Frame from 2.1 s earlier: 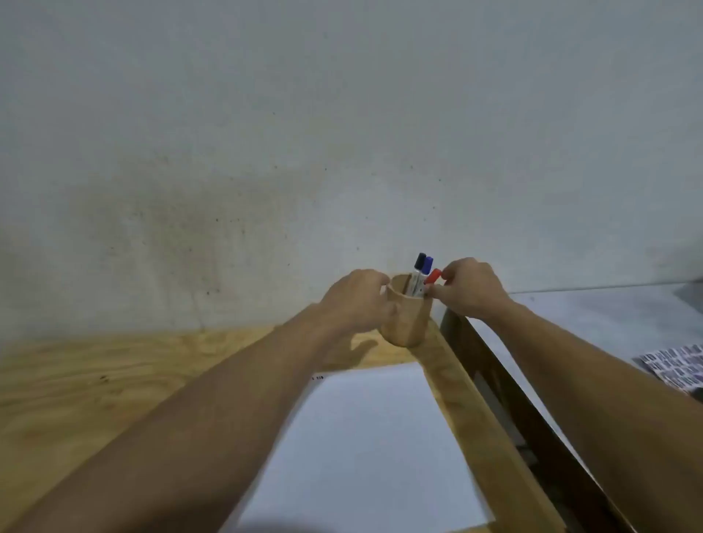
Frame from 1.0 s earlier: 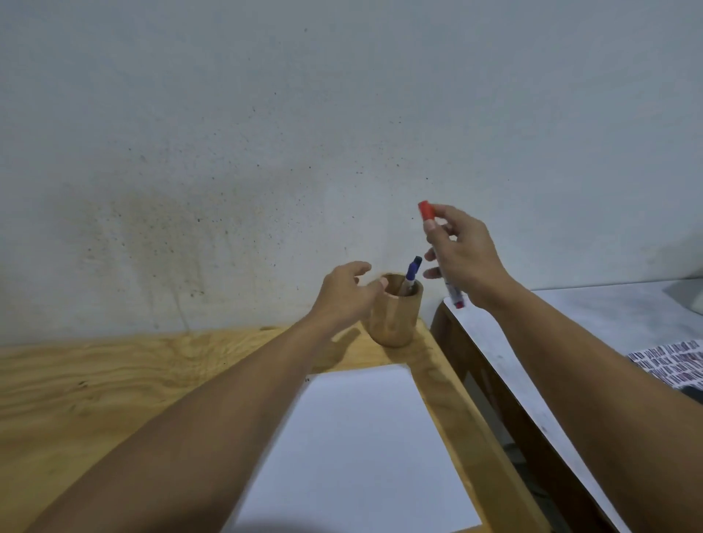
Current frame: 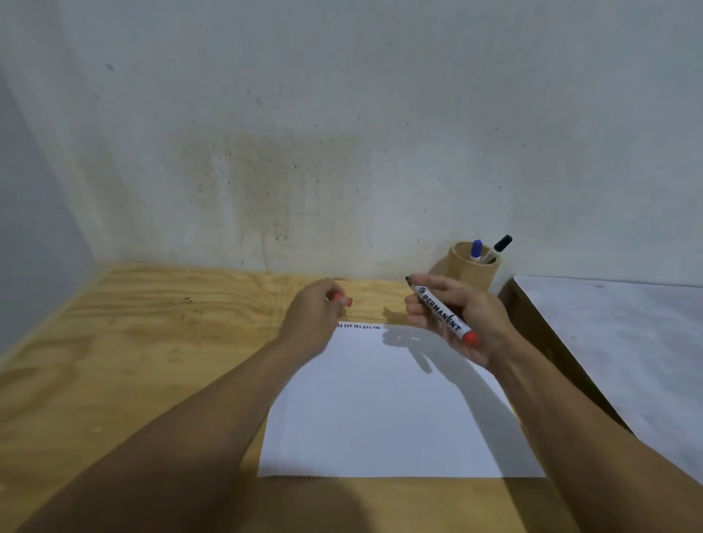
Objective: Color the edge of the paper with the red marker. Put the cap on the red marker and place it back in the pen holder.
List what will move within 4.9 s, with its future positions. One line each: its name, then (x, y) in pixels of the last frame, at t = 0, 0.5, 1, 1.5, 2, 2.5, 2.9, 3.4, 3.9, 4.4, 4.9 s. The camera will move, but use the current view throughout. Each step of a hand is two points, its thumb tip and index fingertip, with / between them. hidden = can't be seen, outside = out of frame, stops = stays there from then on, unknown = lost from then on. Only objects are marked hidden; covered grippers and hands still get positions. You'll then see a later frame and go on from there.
red marker: (443, 312) (434, 300) (429, 307) (435, 306) (426, 309) (424, 311) (424, 311) (438, 306) (446, 285) (467, 277) (549, 201)
red marker cap: (343, 300) (354, 319) (351, 308) (364, 300) (365, 304) (365, 304) (365, 304) (367, 300) (383, 283) (415, 277) (469, 245)
left hand: (345, 300)/(347, 305) (358, 321)/(354, 317) (352, 312)/(353, 307) (362, 299)/(370, 289) (359, 328)/(334, 310) (359, 328)/(336, 295) (360, 328)/(336, 296) (376, 312)/(369, 301) (375, 285)/(383, 285) (403, 276)/(406, 281) (455, 262)/(449, 237)
right hand: (430, 299)/(409, 284) (400, 310)/(403, 312) (397, 317)/(401, 317) (401, 315)/(405, 315) (397, 322)/(399, 320) (394, 321)/(398, 319) (394, 324)/(398, 322) (409, 309)/(412, 307) (418, 284)/(423, 284) (434, 272)/(434, 276) (537, 219)/(533, 227)

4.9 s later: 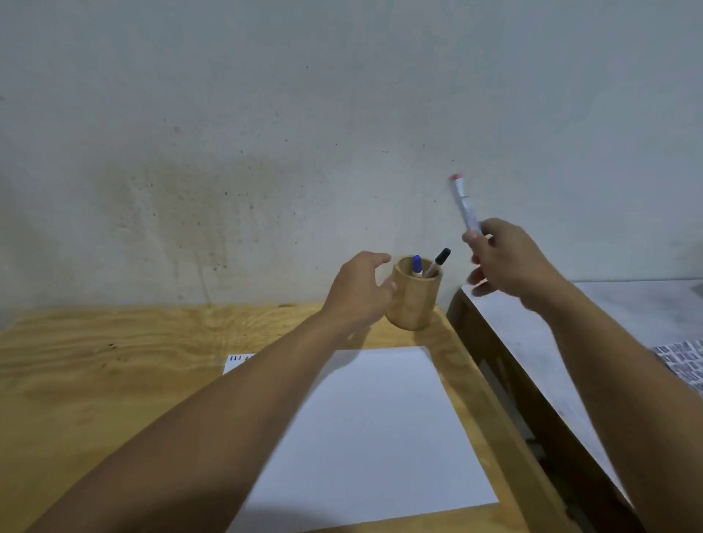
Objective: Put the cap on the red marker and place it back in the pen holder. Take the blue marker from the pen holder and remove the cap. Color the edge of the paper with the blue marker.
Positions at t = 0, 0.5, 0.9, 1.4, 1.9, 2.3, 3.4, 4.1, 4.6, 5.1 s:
red marker: (468, 215) (433, 254) (424, 264) (430, 272) stops
red marker cap: (402, 262) (447, 229) (427, 252) (434, 266) stops
blue marker: (417, 271) (417, 271) (417, 271) (414, 271) (425, 236) (384, 241) (389, 296) (372, 331) stops
blue marker cap: (416, 264) (416, 264) (416, 264) (414, 262) (433, 208) (362, 233) (296, 327) (292, 334) stops
left hand: (393, 280)/(387, 255) (392, 296)/(407, 275) (389, 295)/(406, 270) (380, 297)/(402, 263) (397, 247)/(387, 225) (360, 239)/(364, 231) (298, 337)/(300, 330) (317, 387)/(314, 358) stops
right hand: (466, 232)/(464, 240) (435, 238)/(437, 232) (420, 235)/(421, 229) (408, 269)/(411, 264) (426, 216)/(427, 213) (377, 240)/(375, 244) (358, 303)/(356, 309) (347, 347)/(351, 342) (343, 350)/(347, 346) (345, 352)/(349, 350)

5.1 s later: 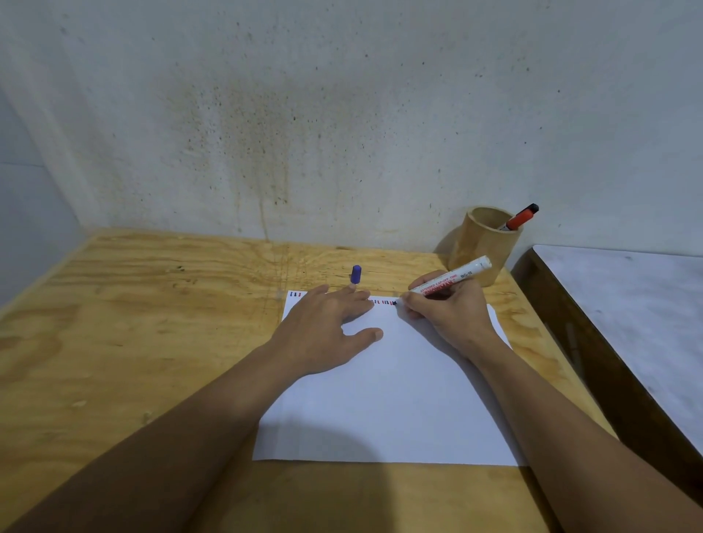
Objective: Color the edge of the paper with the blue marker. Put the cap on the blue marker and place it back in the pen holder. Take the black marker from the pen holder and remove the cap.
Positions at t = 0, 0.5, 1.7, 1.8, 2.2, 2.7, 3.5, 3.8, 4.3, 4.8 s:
blue marker: (445, 280) (464, 267) (558, 171) (567, 138) (522, 194) (508, 209) (527, 215) stops
blue marker cap: (356, 274) (359, 269) (500, 219) (553, 205) (534, 202) (515, 198) (532, 211) stops
black marker: (529, 211) (529, 211) (529, 211) (529, 211) (529, 211) (529, 211) (539, 190) (607, 138) (534, 209) (508, 252)
black marker cap: (533, 208) (533, 208) (533, 208) (533, 208) (533, 208) (533, 208) (554, 171) (598, 80) (472, 186) (372, 235)
left hand: (381, 328)/(374, 296) (367, 281)/(365, 274) (466, 229)/(450, 220) (475, 239)/(464, 218) (456, 251)/(489, 223) (430, 244)/(472, 215) (427, 248)/(478, 216) (457, 235)/(486, 204) (456, 191)/(465, 189) (372, 241)/(373, 237)
right hand: (408, 298)/(412, 296) (424, 277)/(430, 274) (516, 180)/(505, 196) (545, 149)/(536, 167) (551, 165)/(541, 170) (508, 175)/(509, 190) (540, 187)/(534, 185) (591, 103)/(586, 79) (501, 198)/(493, 199) (489, 234)/(463, 222)

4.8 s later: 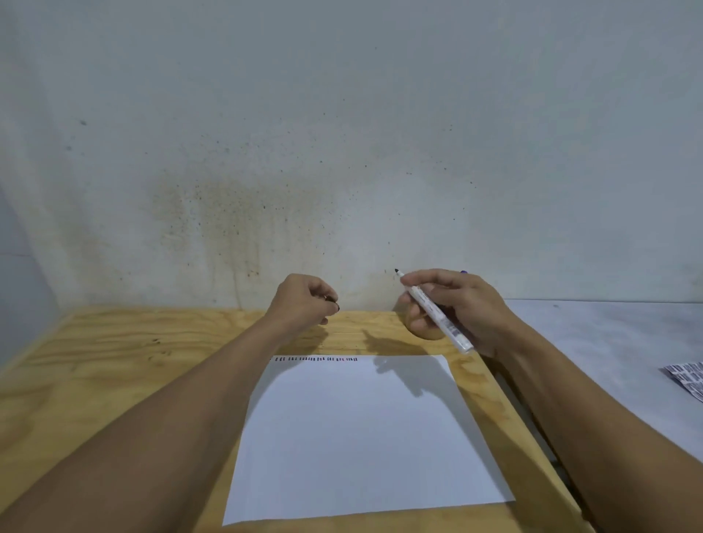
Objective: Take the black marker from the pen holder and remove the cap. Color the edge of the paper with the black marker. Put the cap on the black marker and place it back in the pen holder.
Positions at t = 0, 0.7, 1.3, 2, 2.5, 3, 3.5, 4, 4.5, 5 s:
black marker: (435, 313) (417, 318) (400, 329) (399, 334) (401, 335) (414, 332) (412, 308) (413, 300) (433, 297) (454, 242)
black marker cap: (333, 301) (334, 328) (334, 332) (334, 332) (334, 332) (334, 332) (353, 312) (362, 311) (385, 310) (418, 282)
left hand: (333, 307)/(334, 302) (337, 334)/(331, 314) (356, 375)/(349, 352) (359, 377)/(350, 353) (359, 377)/(350, 353) (338, 340)/(332, 321) (346, 318)/(350, 313) (357, 314)/(363, 313) (381, 313)/(383, 310) (403, 323)/(395, 297)
right hand: (425, 297)/(404, 289) (384, 334)/(392, 328) (370, 345)/(376, 345) (370, 348)/(373, 350) (371, 352)/(374, 353) (382, 338)/(388, 336) (390, 303)/(392, 304) (387, 299)/(392, 302) (404, 296)/(400, 307) (474, 234)/(473, 240)

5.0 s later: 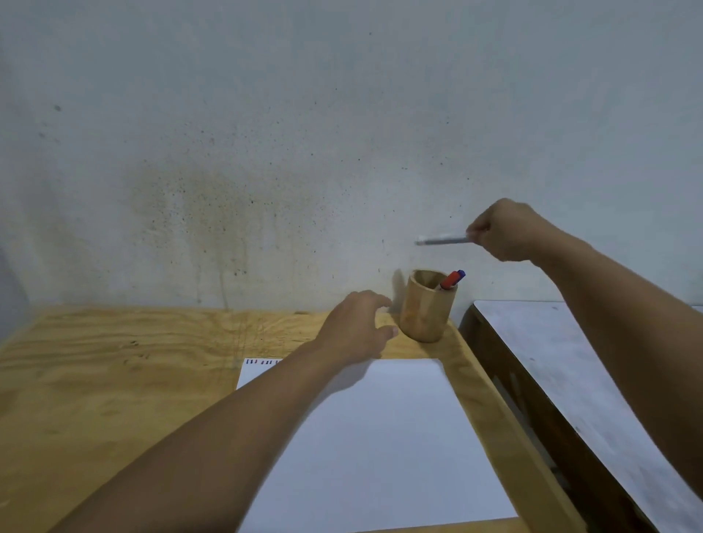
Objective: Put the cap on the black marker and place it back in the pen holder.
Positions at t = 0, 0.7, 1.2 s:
black marker: (450, 240) (437, 271) (434, 273)
black marker cap: (413, 281) (450, 250) (441, 260)
left hand: (397, 324)/(389, 297) (424, 323)/(422, 282) (424, 327)/(423, 280)
right hand: (472, 231)/(470, 238) (432, 257)/(446, 250) (436, 246)/(448, 260)

